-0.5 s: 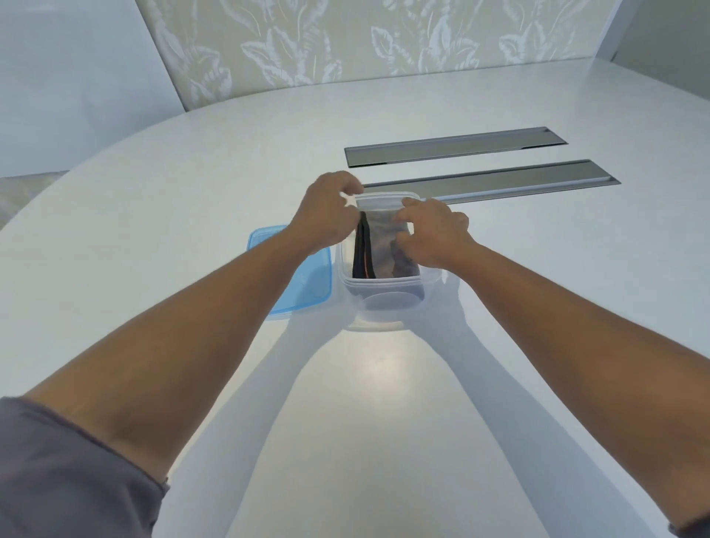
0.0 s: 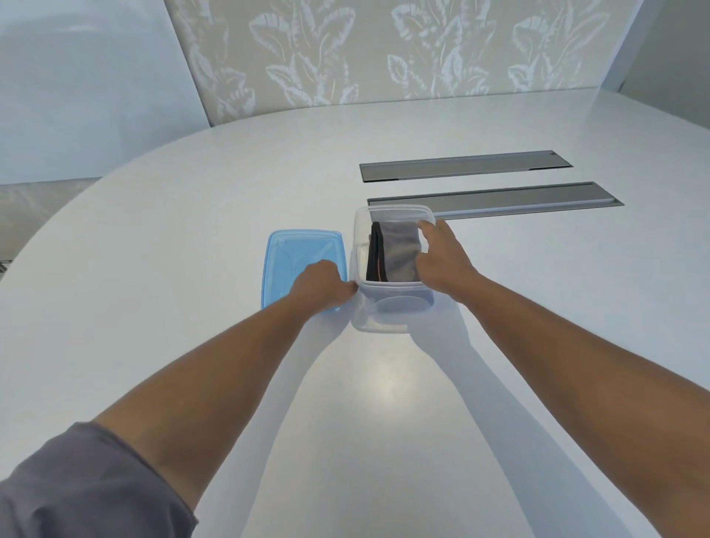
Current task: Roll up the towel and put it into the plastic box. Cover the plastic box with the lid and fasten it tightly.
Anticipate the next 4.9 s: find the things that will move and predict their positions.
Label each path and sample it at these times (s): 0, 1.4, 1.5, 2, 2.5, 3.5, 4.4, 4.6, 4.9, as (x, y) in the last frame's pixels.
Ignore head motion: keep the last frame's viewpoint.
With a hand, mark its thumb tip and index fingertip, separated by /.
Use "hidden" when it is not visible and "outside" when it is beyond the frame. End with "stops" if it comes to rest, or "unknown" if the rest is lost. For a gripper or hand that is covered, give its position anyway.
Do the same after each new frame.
blue plastic lid: (303, 267) (342, 206) (350, 214) (378, 228) (394, 238) (390, 257) (382, 268) stops
clear plastic box: (395, 260) (395, 260) (395, 260) (395, 260) (395, 260) (392, 279) (382, 284) stops
left hand: (353, 281)/(335, 287) (319, 168)/(320, 174) (318, 185)/(325, 188) (343, 233)/(343, 221) (349, 232)/(351, 238) (346, 252)/(348, 267) (337, 216)/(336, 231) (338, 216)/(338, 232) (340, 216)/(343, 222)
right hand: (427, 257)/(422, 223) (419, 260)/(409, 234) (412, 246)/(407, 242) (419, 215)/(422, 240) (428, 218)/(439, 235) (427, 236)/(425, 256) (415, 250)/(421, 267) (413, 248)/(416, 261) (411, 214)/(411, 234)

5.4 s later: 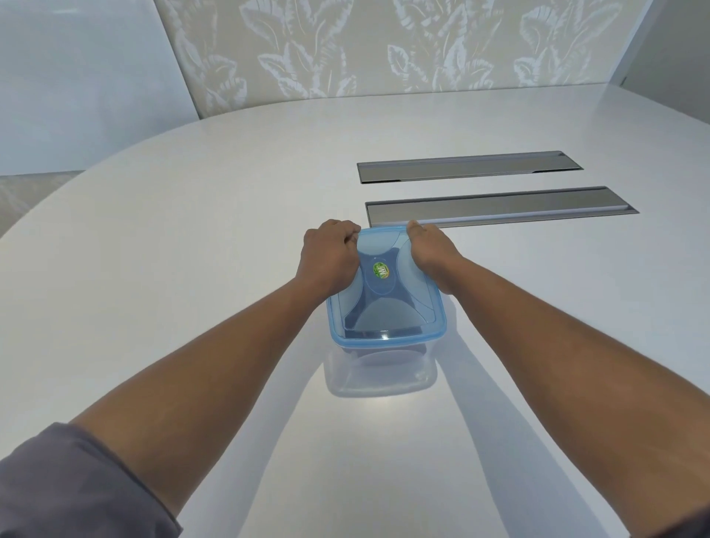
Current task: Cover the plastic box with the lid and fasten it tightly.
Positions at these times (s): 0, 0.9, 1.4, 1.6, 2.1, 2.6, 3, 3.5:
blue plastic lid: (384, 285) (381, 286) (382, 284) (382, 288) (381, 286) (323, 261) (318, 261) (330, 262)
clear plastic box: (383, 311) (385, 319) (387, 326) (386, 328) (381, 333) (311, 298) (298, 288) (309, 292)
left hand: (346, 233)/(356, 232) (356, 231)/(356, 251) (367, 273)/(371, 262) (357, 276)/(367, 256) (333, 270)/(344, 272) (275, 251)/(293, 252) (271, 254)/(289, 253) (283, 254)/(300, 254)
right hand: (414, 218)/(415, 230) (398, 259)/(406, 259) (407, 264)/(412, 248) (414, 271)/(416, 251) (434, 280)/(428, 281) (372, 269)/(363, 267) (360, 268)/(351, 267) (374, 269)/(367, 267)

